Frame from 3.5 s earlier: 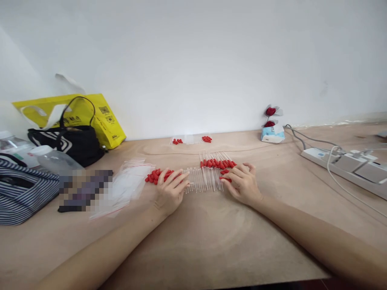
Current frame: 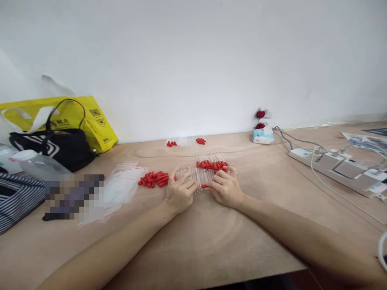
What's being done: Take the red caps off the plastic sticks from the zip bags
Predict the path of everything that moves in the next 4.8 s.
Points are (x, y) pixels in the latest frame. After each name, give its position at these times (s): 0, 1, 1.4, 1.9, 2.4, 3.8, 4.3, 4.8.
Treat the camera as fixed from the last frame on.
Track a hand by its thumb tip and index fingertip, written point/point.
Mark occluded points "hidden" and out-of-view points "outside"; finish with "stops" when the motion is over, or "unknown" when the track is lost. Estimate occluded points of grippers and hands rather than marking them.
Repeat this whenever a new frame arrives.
clear plastic stick: (197, 186) (194, 169) (196, 175) hidden hidden hidden hidden hidden
red cap: (205, 186) (229, 174) (226, 175) hidden hidden hidden hidden hidden
clear plastic stick: (197, 159) (197, 159) (197, 159) (204, 160) (211, 165) (199, 191) (185, 172) (186, 172)
red cap: (198, 165) (198, 165) (198, 165) (204, 166) (212, 176) (206, 192) (224, 172) (229, 169)
left hand: (196, 186)/(201, 187) (194, 168)/(194, 168) (194, 170)/(194, 173) (206, 165)/(200, 166) (210, 172)/(209, 180) (198, 190)/(204, 191) (182, 174)/(184, 177) (189, 171)/(186, 169)
right hand: (206, 187)/(206, 187) (226, 178)/(228, 176) (225, 177)/(226, 174) (229, 170)/(231, 172) (214, 172)/(215, 182) (207, 192)/(210, 193) (225, 172)/(224, 172) (229, 169)/(230, 169)

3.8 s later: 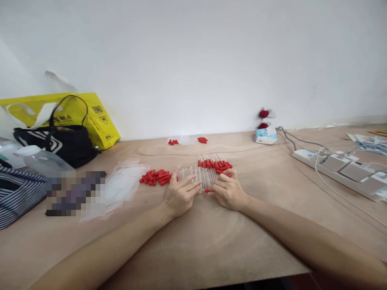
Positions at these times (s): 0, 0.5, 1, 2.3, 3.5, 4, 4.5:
clear plastic stick: (200, 190) (186, 171) (187, 171) hidden hidden hidden hidden
red cap: (207, 191) (226, 172) (231, 168) hidden hidden hidden hidden
clear plastic stick: (199, 157) (199, 157) (199, 157) (198, 157) (199, 187) (200, 189) (189, 172)
red cap: (200, 164) (200, 164) (200, 164) (198, 163) (206, 187) (206, 190) (221, 172)
left hand: (200, 189)/(205, 190) (183, 173)/(185, 175) (190, 170)/(187, 168) (201, 156)/(199, 161) (198, 186)/(204, 186) (198, 188)/(205, 188) (186, 172)/(189, 172)
right hand: (208, 191)/(211, 192) (226, 172)/(226, 171) (230, 168)/(232, 168) (232, 167)/(231, 168) (208, 187)/(205, 186) (210, 189)/(210, 190) (223, 173)/(220, 173)

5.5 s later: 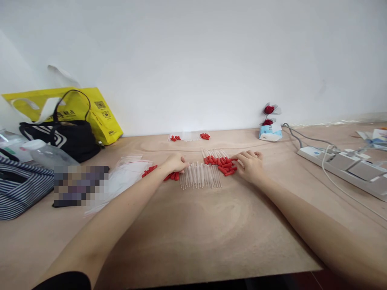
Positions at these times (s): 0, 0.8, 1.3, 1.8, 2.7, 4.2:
clear plastic stick: (203, 154) (203, 154) (203, 154) (201, 161) (196, 182) (182, 167)
red cap: (206, 161) (206, 161) (206, 161) (205, 167) (204, 183) (233, 163)
left hand: (189, 167)/(186, 165) (206, 159)/(203, 162) unknown
right hand: (234, 161)/(233, 161) (239, 161)/(237, 161) (237, 161)/(235, 162) (233, 161)/(232, 162) (208, 182)/(205, 181) (232, 163)/(230, 163)

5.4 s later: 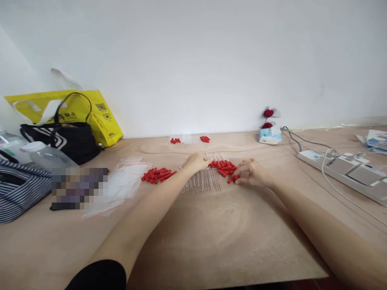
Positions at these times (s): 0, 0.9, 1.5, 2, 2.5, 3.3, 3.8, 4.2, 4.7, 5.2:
clear plastic stick: hidden hidden (202, 162) (194, 185) (194, 189) (185, 173) (183, 173) (182, 173) hidden hidden
red cap: hidden hidden (206, 175) (200, 186) (201, 189) (211, 180) (233, 171) (229, 172) hidden hidden
right hand: (234, 183)/(234, 180) (227, 182)/(232, 177) (204, 181)/(204, 177) (204, 188)/(201, 185) (205, 191)/(204, 191) (214, 181)/(212, 180) (233, 170)/(237, 171) (225, 173)/(229, 173) (220, 165)/(225, 167) (223, 160)/(224, 164)

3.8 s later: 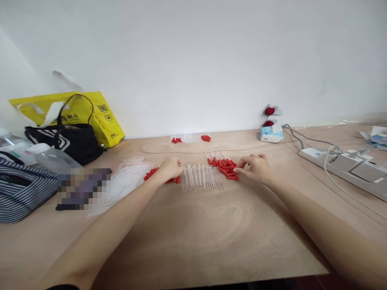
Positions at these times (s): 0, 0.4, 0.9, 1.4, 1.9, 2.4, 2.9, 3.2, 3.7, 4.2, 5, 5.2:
clear plastic stick: hidden hidden (222, 156) (221, 156) (198, 177) (197, 182) (198, 185) (186, 178) (184, 160) (189, 170) hidden hidden
red cap: hidden hidden (229, 163) (228, 161) (208, 177) (204, 183) (205, 186) (218, 180) (236, 168) (233, 174) hidden hidden
right hand: (235, 169)/(239, 169) (227, 172)/(231, 172) (222, 163)/(227, 165) (225, 159)/(226, 163) (211, 179)/(210, 178) (204, 182)/(205, 182) (206, 187)/(208, 188) (216, 180)/(216, 182) (233, 169)/(235, 170) (231, 176)/(231, 175) (214, 157)/(218, 161) (213, 159)/(215, 161)

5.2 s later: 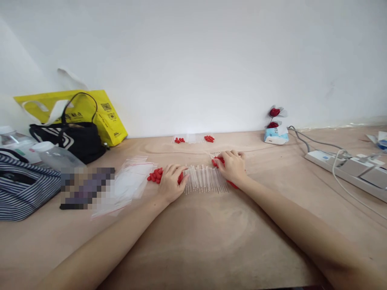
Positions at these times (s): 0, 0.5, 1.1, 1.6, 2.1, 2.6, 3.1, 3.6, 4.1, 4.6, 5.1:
clear plastic stick: (213, 156) (199, 189) (200, 190) (192, 168) (202, 169) hidden hidden hidden hidden hidden hidden
red cap: (221, 160) (205, 189) (205, 190) (230, 170) (244, 171) (243, 171) hidden hidden hidden hidden hidden
clear plastic stick: hidden hidden hidden hidden hidden hidden (229, 157) (200, 158) (203, 168) (202, 181) (206, 177)
red cap: hidden hidden hidden hidden hidden hidden (235, 161) (213, 169) (193, 176) (195, 182) (180, 180)
left hand: (187, 175)/(189, 169) (200, 187)/(201, 188) (201, 187)/(199, 189) (189, 170)/(192, 172) (203, 168)/(201, 163) (201, 172)/(201, 168) (193, 182)/(192, 183) (196, 178)/(198, 176) (196, 178)/(199, 176) (195, 183)/(197, 182) (182, 182)/(185, 182)
right hand: (217, 160)/(219, 162) (207, 188)/(212, 190) (209, 192)/(212, 194) (230, 169)/(230, 171) (240, 173)/(244, 174) (240, 172)/(242, 172) (230, 160)/(235, 164) (210, 167)/(213, 171) (204, 173)/(207, 177) (204, 182)/(201, 182) (208, 177)/(207, 178)

